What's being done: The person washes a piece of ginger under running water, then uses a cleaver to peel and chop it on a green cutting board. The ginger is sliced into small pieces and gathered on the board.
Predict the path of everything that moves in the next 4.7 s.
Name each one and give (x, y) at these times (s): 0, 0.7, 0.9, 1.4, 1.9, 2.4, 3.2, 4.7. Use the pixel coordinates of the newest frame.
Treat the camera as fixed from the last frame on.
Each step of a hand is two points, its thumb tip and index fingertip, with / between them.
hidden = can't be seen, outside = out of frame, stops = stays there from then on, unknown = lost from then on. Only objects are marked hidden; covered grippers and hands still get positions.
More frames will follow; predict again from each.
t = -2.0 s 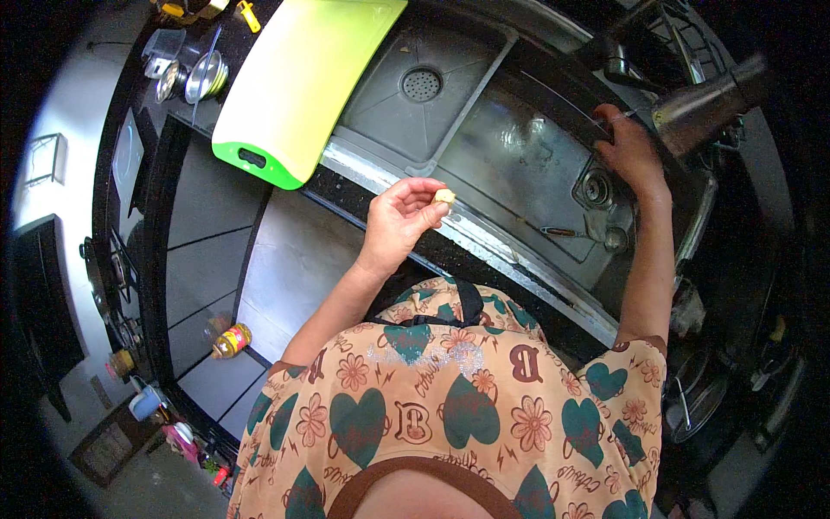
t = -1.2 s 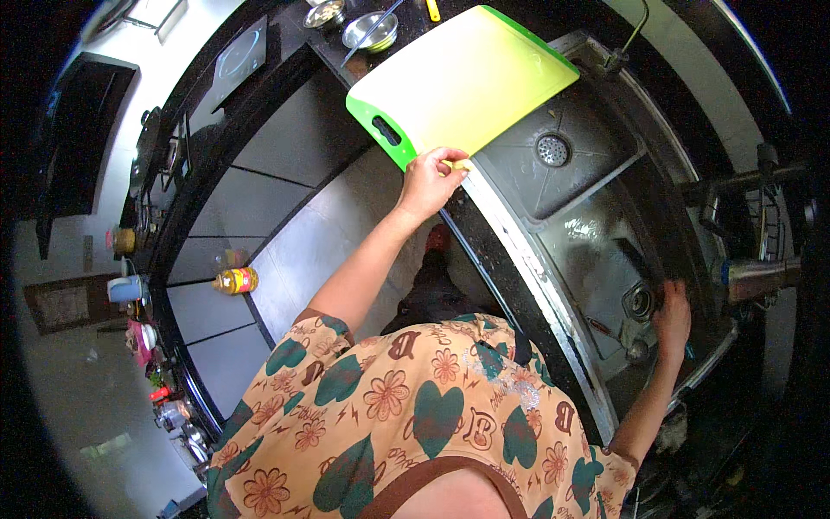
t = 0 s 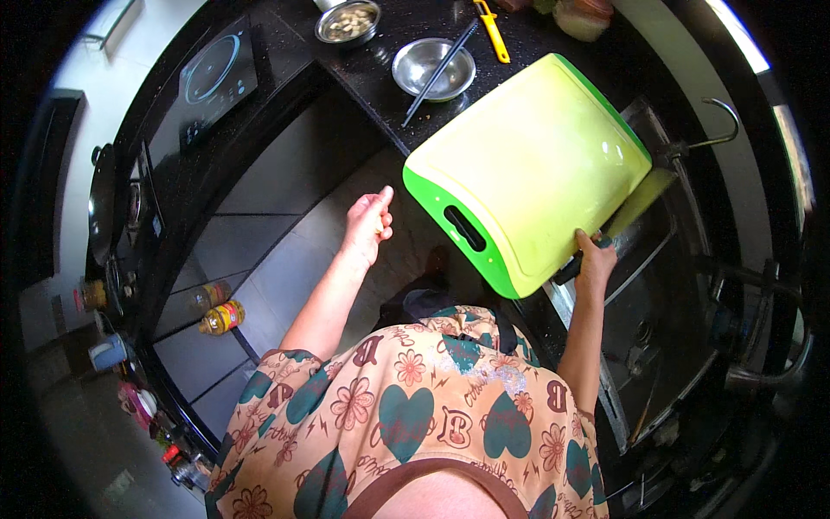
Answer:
green cutting board: (525, 169) (579, 156) (522, 90) (478, 149) (476, 152) (487, 163) (540, 207) (592, 218)
cleaver with dark teal handle: (635, 205) (704, 107) (683, 96) (649, 175) (582, 166) (614, 166) (641, 113) (488, 22)
left hand: (386, 188)/(381, 202) (515, 241)/(520, 197) (478, 179)/(478, 166) (424, 212)/(436, 221) (391, 192)/(398, 198) (397, 197)/(402, 206) (455, 274)/(466, 270) (606, 210)/(606, 215)
right hand: (579, 231)/(591, 231) (647, 130)/(646, 135) (618, 134)/(611, 134) (604, 241)/(610, 243) (577, 239)/(590, 239) (601, 224)/(619, 226) (656, 148)/(667, 131) (661, 194)/(647, 181)

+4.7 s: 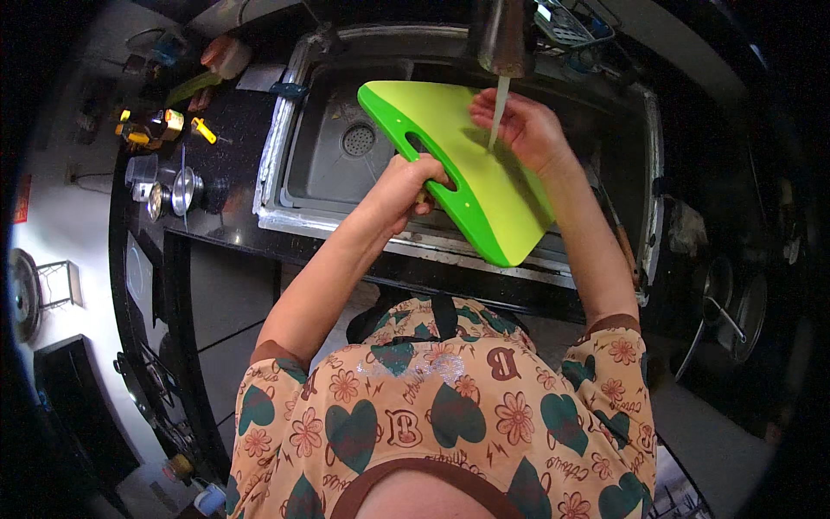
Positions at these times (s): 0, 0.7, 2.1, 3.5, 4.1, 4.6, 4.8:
green cutting board: (460, 162) (463, 160) (434, 192) (316, 185) stops
piece of ginger: hidden hidden hidden hidden (295, 344) (308, 249) (311, 243)
left hand: (445, 173)/(452, 174) (476, 168)/(478, 171) (413, 197)/(424, 210) (317, 288)/(314, 273) (271, 329)/(280, 326) (315, 252)/(296, 230) (330, 247)/(315, 224)
right hand: (504, 94)/(483, 92) (476, 157)/(469, 137) (511, 166)/(513, 158) (578, 139)/(579, 132) (659, 86)/(669, 96) (529, 82)/(527, 65) (379, 27)/(366, 6)

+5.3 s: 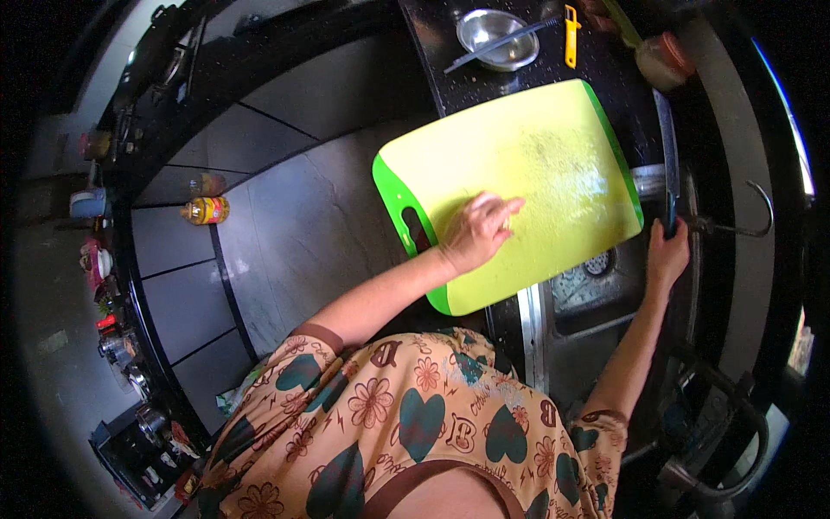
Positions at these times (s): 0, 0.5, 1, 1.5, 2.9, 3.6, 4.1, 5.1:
green cutting board: (508, 188) (508, 188) (508, 188) (508, 188) (576, 222) (574, 222) (570, 214) (567, 203)
cleaver with dark teal handle: (669, 156) (526, 222) (527, 210) (606, 254) (604, 301) (641, 323) (585, 284) (586, 285)
piece of ginger: (503, 223) hidden hidden hidden (574, 281) (574, 281) (574, 281) (563, 243)
left hand: (508, 234)/(522, 200) (442, 216)/(431, 189) (425, 226)/(418, 203) (560, 221)/(569, 214) (499, 231)/(505, 225) (499, 222)/(505, 218) (495, 212)/(501, 205) (543, 241)/(559, 236)
right hand: (661, 220)/(677, 217) (533, 291)/(550, 286) (527, 272)/(545, 278) (571, 315)/(572, 314) (552, 346)/(559, 348) (566, 354)/(576, 356) (545, 332)/(550, 338) (535, 330)/(553, 328)

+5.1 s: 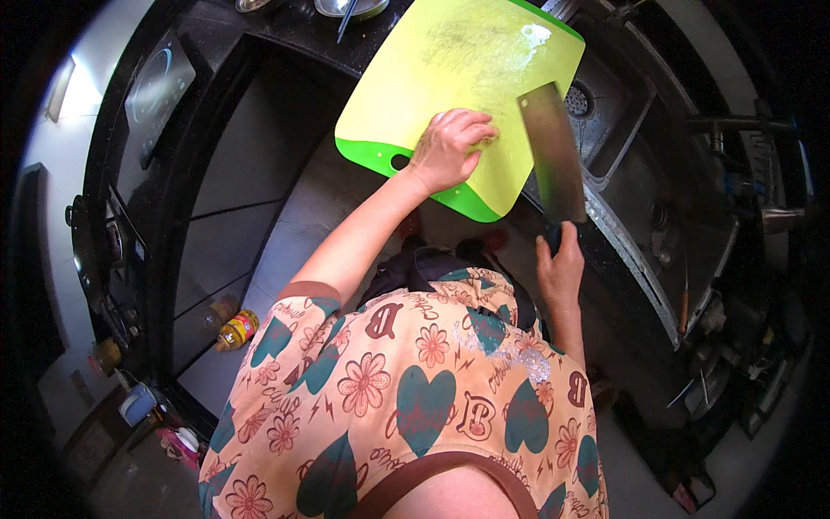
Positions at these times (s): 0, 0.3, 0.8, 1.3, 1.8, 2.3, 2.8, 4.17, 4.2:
cleaver with dark teal handle: (554, 158) (525, 161) (524, 164) (522, 161) (524, 163) (522, 165) (556, 167) (525, 168) (533, 165)
left hand: (481, 150)/(490, 134) (485, 144)/(484, 131) (488, 144)/(486, 134) (488, 143)/(483, 135) (489, 143)/(485, 135) (486, 142)/(485, 132) (484, 134)/(483, 124) stops
right hand: (543, 238)/(559, 223) (535, 235)/(545, 231) (532, 236)/(544, 234) (532, 237)/(542, 234) (532, 236)/(544, 230) (534, 236)/(544, 225) (533, 238)/(543, 227) (525, 238)/(534, 225) (526, 238)/(536, 224)

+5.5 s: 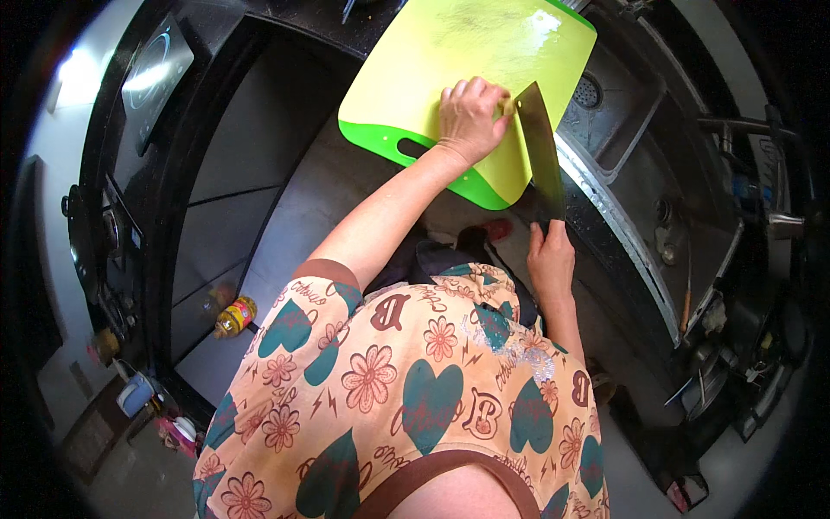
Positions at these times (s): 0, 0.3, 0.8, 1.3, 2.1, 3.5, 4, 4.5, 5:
cleaver with dark teal handle: (542, 153) (534, 153) (530, 159) (529, 158) (540, 163) (591, 155) (584, 150) (534, 126) (525, 125)
left hand: (507, 117)/(504, 101) (495, 122)/(493, 117) (497, 116)/(492, 116) (493, 111)/(491, 110) (494, 118)/(489, 120) (466, 112)/(459, 93) (482, 101)/(480, 93) (501, 119)/(492, 103) (510, 127)/(508, 120)
right hand: (538, 224)/(548, 225) (533, 231)/(543, 220) (533, 231)/(543, 217) (532, 236)/(547, 220) (534, 237)/(547, 219) (556, 229)/(571, 217) (566, 220)/(575, 210) (549, 201)/(560, 183) (552, 194)/(557, 192)

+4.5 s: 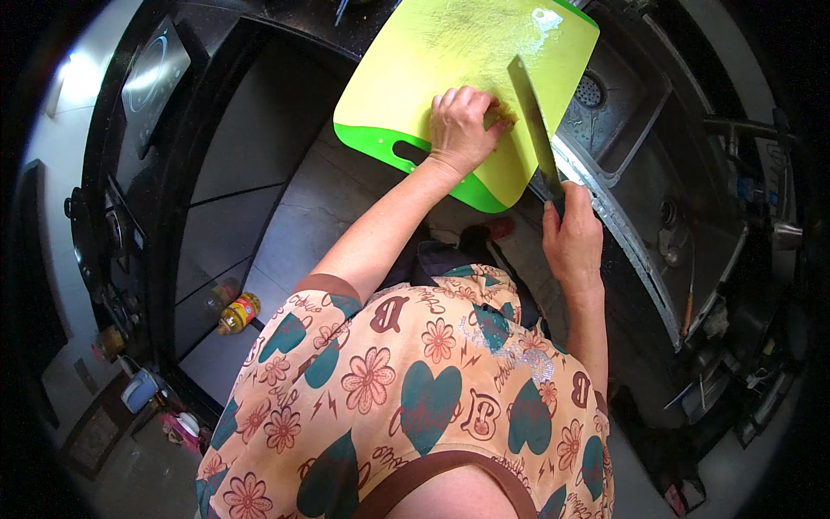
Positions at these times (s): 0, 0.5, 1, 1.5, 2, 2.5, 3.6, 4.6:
cleaver with dark teal handle: (537, 130) (528, 129) (516, 121) (509, 100) (503, 94) (500, 91) (515, 96) (524, 99)
piece of ginger: (502, 117) (507, 126) (508, 130) (504, 127) (502, 127) (504, 128) hidden (523, 133)
left hand: (503, 122)/(495, 106) (512, 130)/(511, 123) (513, 131)/(509, 125) (507, 128)/(504, 123) (505, 127)/(503, 122) (505, 129)/(503, 125) (503, 127)/(501, 120) (520, 125)/(521, 128)
right hand: (551, 205)/(562, 187) (555, 197)/(560, 196) (556, 190)/(559, 186) (550, 165)/(553, 161) (545, 151)/(548, 147) (542, 151)/(545, 146) (550, 161)/(555, 160) (560, 162)/(564, 161)

